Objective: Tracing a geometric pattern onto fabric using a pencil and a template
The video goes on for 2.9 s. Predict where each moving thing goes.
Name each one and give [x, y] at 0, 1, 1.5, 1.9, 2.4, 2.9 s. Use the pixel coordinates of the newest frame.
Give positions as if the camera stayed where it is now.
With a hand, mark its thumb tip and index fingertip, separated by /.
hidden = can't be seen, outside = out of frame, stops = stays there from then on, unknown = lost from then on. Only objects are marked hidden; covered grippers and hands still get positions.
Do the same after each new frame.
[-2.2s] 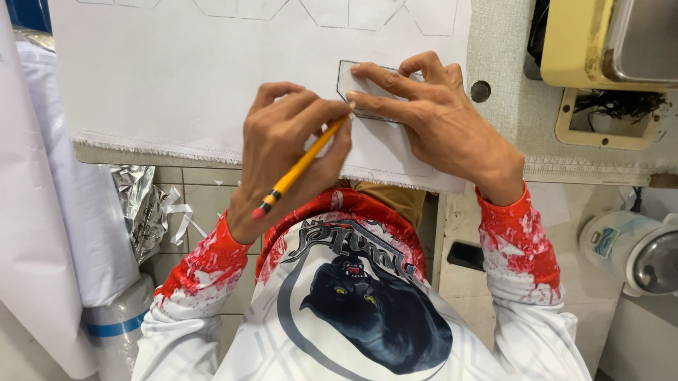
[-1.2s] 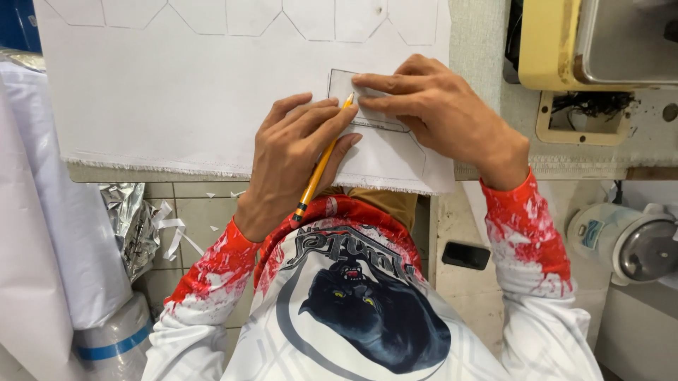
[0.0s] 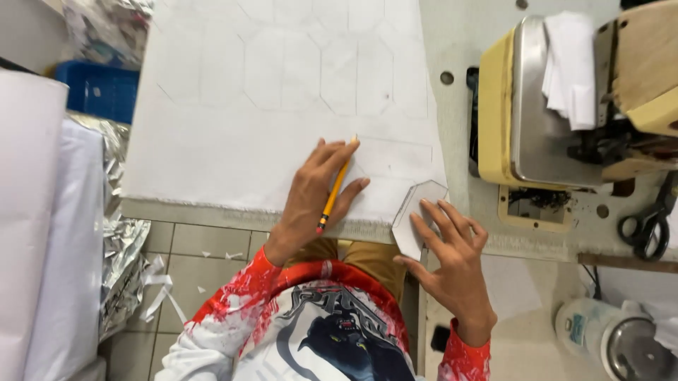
yellow pencil: [338, 184] [375, 212] [374, 206] [389, 217] [379, 227] [483, 301]
translucent polygon template: [418, 217] [398, 179] [393, 171] stops
left hand: [368, 179]/[358, 142] [394, 206]/[412, 178] [388, 205]/[405, 170] [392, 204]/[406, 174] [386, 199]/[403, 182] [385, 195]/[400, 174]
right hand: [396, 257]/[411, 213] [394, 216]/[399, 192] [370, 219]/[367, 216] [383, 234]/[383, 234] [384, 222]/[388, 201] [484, 304]/[484, 269]

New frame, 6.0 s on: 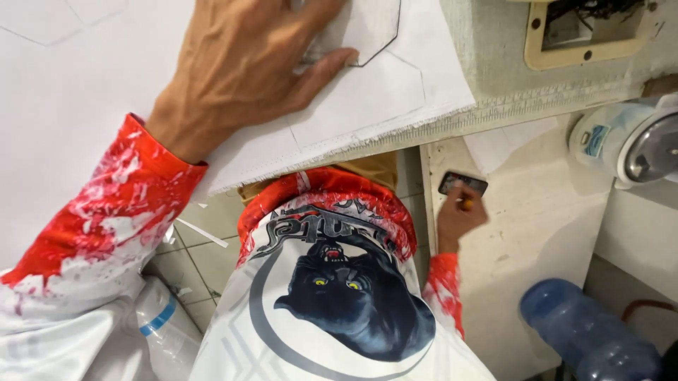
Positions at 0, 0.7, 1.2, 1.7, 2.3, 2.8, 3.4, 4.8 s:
yellow pencil: [465, 201] [396, 174] [392, 167] [389, 163] [387, 158] [386, 160] [384, 158] [404, 160]
translucent polygon template: [350, 26] [350, 58] [357, 51] [359, 47] [357, 45] [357, 44] [355, 53] [349, 54]
left hand: [349, 49]/outside [361, 82]/[366, 28] [367, 85]/[367, 24] [368, 86]/[365, 30] [368, 84]/[361, 30] [367, 82]/[362, 30] [366, 70]/[361, 36] [365, 64]/[390, 50]
right hand: [460, 182]/[455, 190] [378, 127]/[380, 108] [378, 118]/[381, 94] [380, 115]/[383, 87] [377, 112]/[382, 84] [377, 112]/[381, 86] [375, 114]/[380, 83] [382, 112]/[390, 83]

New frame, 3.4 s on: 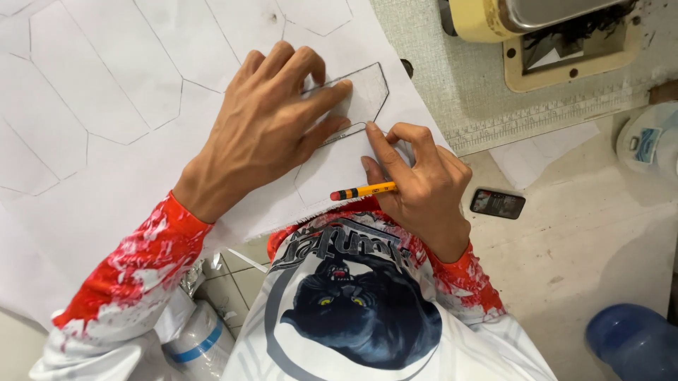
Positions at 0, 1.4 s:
yellow pencil: [377, 188] [397, 189]
left hand: [351, 116]/[344, 89] [348, 112]/[369, 99]

